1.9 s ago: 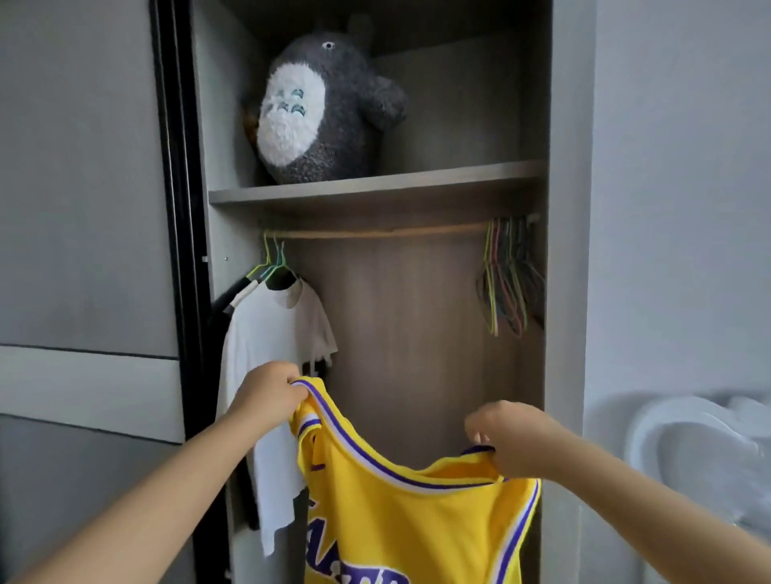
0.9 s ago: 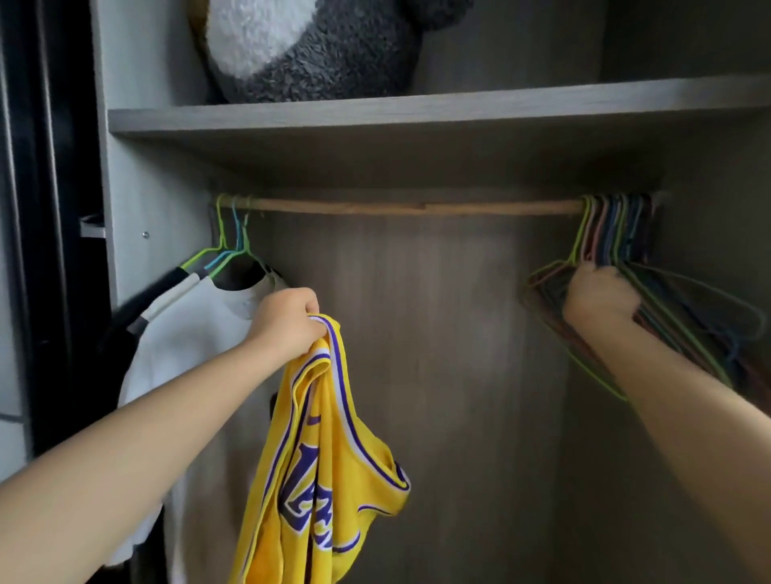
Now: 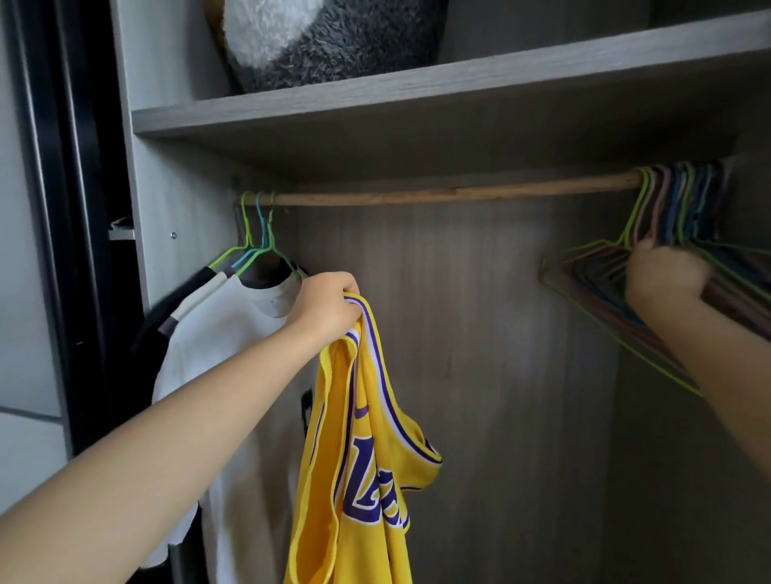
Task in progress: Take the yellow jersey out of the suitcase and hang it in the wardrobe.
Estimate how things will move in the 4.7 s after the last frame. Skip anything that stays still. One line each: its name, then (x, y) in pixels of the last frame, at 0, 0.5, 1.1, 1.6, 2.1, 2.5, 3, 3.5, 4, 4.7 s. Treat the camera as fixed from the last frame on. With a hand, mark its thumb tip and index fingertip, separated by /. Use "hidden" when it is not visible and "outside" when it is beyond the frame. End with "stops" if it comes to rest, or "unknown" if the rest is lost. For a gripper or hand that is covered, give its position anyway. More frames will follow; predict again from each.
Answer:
yellow Lakers jersey: (361, 476) (342, 468) (359, 487) (282, 538) (324, 551) (330, 562) (360, 553) (304, 518) (267, 530) (349, 546)
lime green hanger: (626, 301) (615, 276) (467, 424) (464, 366) (378, 404) (399, 412) (421, 405) (362, 336) (279, 347) (341, 379)
left hand: (348, 297)/(355, 300) (343, 295)/(347, 296) (320, 313)/(335, 306) (254, 350)/(270, 344) (327, 364)/(341, 344) (337, 395)/(319, 381) (380, 371)/(358, 382) (322, 304)/(301, 306) (241, 316)/(226, 315) (290, 348)/(273, 363)
right hand: (653, 270)/(660, 251) (635, 241)/(648, 239) (479, 356)/(484, 373) (460, 304)/(467, 336) (395, 318)/(402, 353) (410, 322)/(412, 356) (429, 309)/(436, 347) (370, 508)/(351, 461) (436, 443)/(416, 437) (427, 381)/(425, 379)

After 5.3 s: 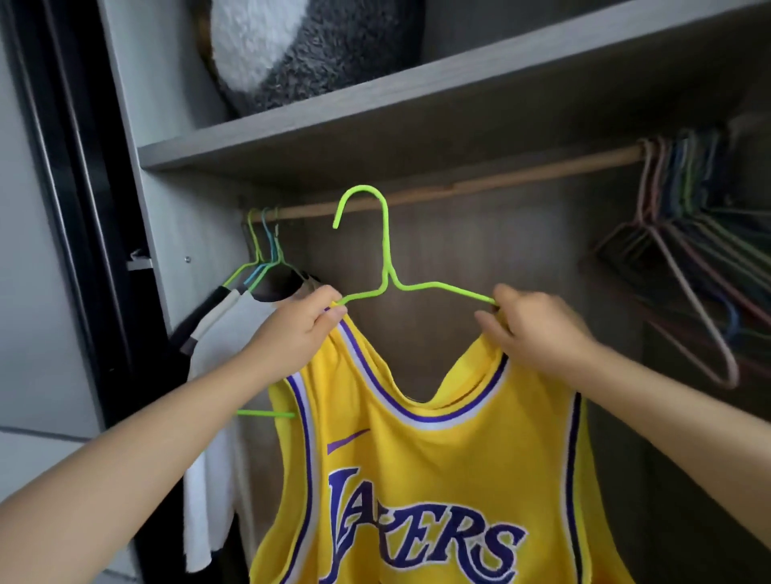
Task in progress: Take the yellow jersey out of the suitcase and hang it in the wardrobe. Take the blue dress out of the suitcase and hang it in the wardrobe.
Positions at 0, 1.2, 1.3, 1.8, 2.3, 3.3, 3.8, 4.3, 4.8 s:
yellow Lakers jersey: (434, 494) (490, 499) (487, 496) (467, 474) (339, 403) (308, 374) (311, 396) (314, 455) (314, 455)
lime green hanger: (392, 331) (415, 347) (418, 347) (417, 345) (314, 283) (300, 284) (297, 270) stops
left hand: (340, 303)/(337, 316) (425, 299)/(441, 321) (436, 305)/(458, 312) (432, 313)/(435, 313) (302, 258)/(311, 272) (280, 261)/(278, 265) (298, 262)/(299, 253) (300, 383)/(300, 374) outside
right hand: (473, 304)/(498, 306) (517, 352)/(553, 376) (512, 357)/(549, 380) (494, 353)/(539, 380) (415, 244)/(431, 238) (396, 242)/(395, 189) (377, 261)/(382, 225) (355, 378)/(355, 335) outside

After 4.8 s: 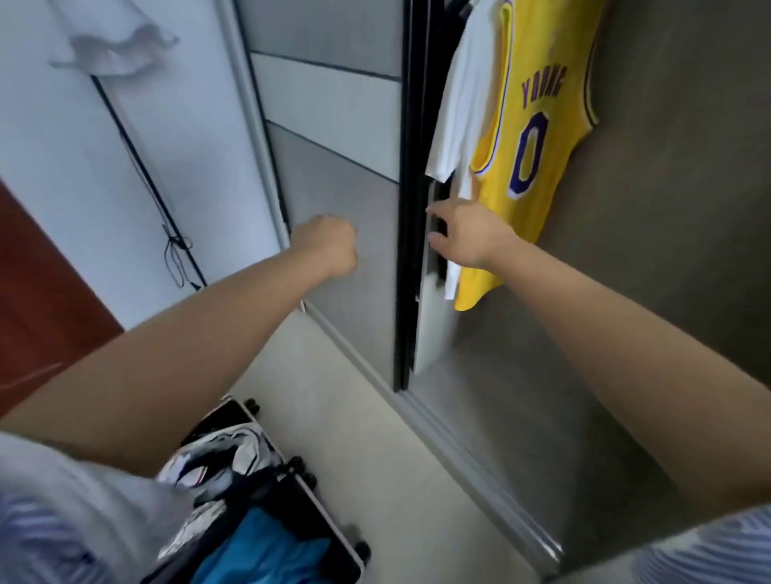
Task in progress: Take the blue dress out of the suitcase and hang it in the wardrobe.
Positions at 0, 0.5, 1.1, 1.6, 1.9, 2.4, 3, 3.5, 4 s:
blue sleeveless dress: (259, 554) (259, 554) (259, 554) (259, 554) outside outside (164, 532) (226, 443) (450, 391)
left hand: (345, 246)/(343, 238) (117, 468)/(123, 467) outside outside outside outside outside outside (288, 175)/(282, 177)
right hand: (430, 233)/(427, 205) (239, 430)/(251, 423) outside outside outside outside (86, 439)/(67, 426) (51, 375)/outside outside

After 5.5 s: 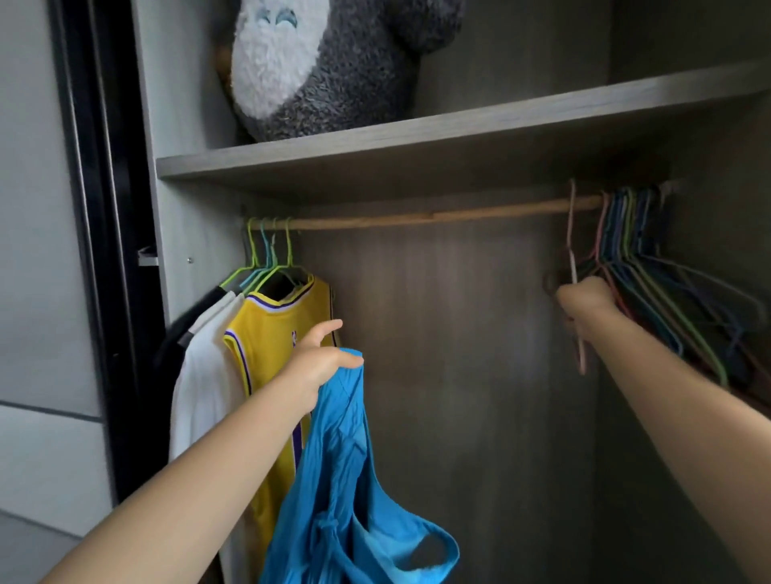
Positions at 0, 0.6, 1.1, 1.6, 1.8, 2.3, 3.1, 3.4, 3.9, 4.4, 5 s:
blue sleeveless dress: (343, 512) (338, 503) (310, 568) (229, 583) (217, 580) outside outside (310, 559) (255, 540) (224, 575) outside
pale pink hanger: (575, 295) (501, 408) (422, 338) (412, 426) (406, 419) (362, 446) (366, 413) (352, 404) (302, 364) (266, 368) (204, 436)
left hand: (361, 362)/(345, 321) (324, 373)/(313, 339) (276, 391)/(260, 340) (210, 385)/(200, 337) (190, 388)/(194, 343) (232, 407)/(264, 385) (265, 377)/(248, 387) (282, 369)/(265, 382) (225, 344)/(206, 364) (173, 351)/(164, 370) (113, 420)/(90, 450)
right hand: (560, 297)/(563, 299) (480, 389)/(491, 404) (463, 312)/(446, 339) (402, 381)/(430, 408) (405, 375)/(433, 401) (365, 391)/(384, 425) (378, 363)/(388, 358) (383, 372)/(385, 390) (400, 518)/(350, 494) (350, 523)/(345, 517) (407, 510)/(403, 495)

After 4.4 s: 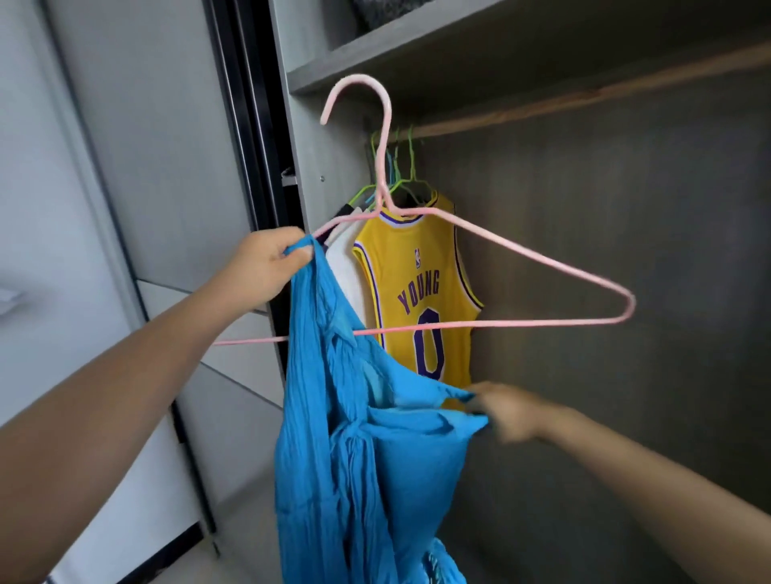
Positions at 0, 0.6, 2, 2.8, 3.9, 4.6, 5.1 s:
blue sleeveless dress: (361, 446) (389, 466) (487, 437) (541, 408) (520, 353) (432, 261) (426, 273)
pale pink hanger: (392, 265) (338, 327) (459, 298) (551, 269) (503, 261) (413, 187) (420, 202)
left hand: (310, 249)/(304, 266) (272, 310)/(259, 329) (395, 290)/(395, 300) (423, 275)/(407, 289) (516, 213)/(523, 216) (419, 159)/(420, 164) (426, 179)/(428, 185)
right hand: (471, 430)/(466, 423) (537, 428)/(532, 413) (590, 326)/(598, 260) (628, 241)/(678, 284) (695, 211)/(705, 210) (522, 142)/(532, 92) (523, 160)/(532, 97)

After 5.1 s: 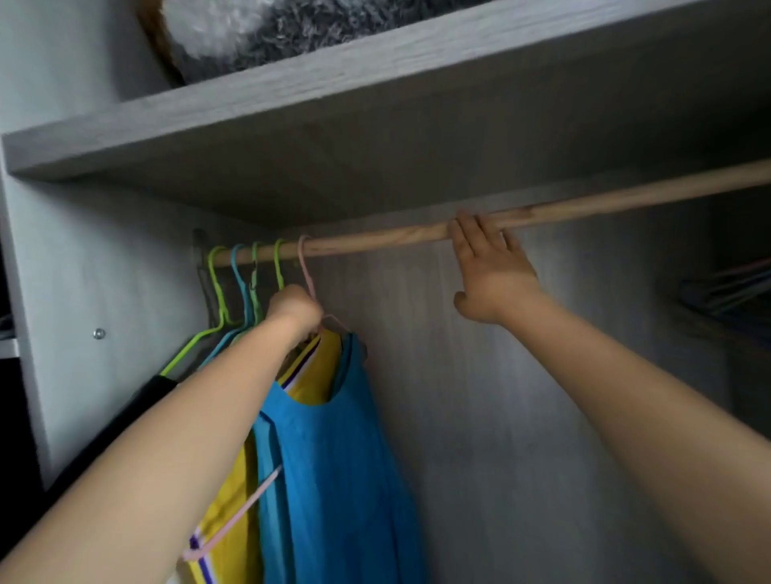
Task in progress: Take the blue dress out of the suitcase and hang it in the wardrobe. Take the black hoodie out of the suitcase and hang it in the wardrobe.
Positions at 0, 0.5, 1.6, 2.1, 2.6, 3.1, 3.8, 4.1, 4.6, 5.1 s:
blue sleeveless dress: (337, 488) (354, 527) hidden hidden hidden hidden hidden hidden hidden hidden
pale pink hanger: (307, 355) (314, 372) hidden hidden hidden hidden hidden hidden hidden hidden
left hand: (308, 315)/(310, 322) (299, 332)/(297, 320) unknown
right hand: (455, 290)/(454, 213) (453, 330)/(447, 260) unknown

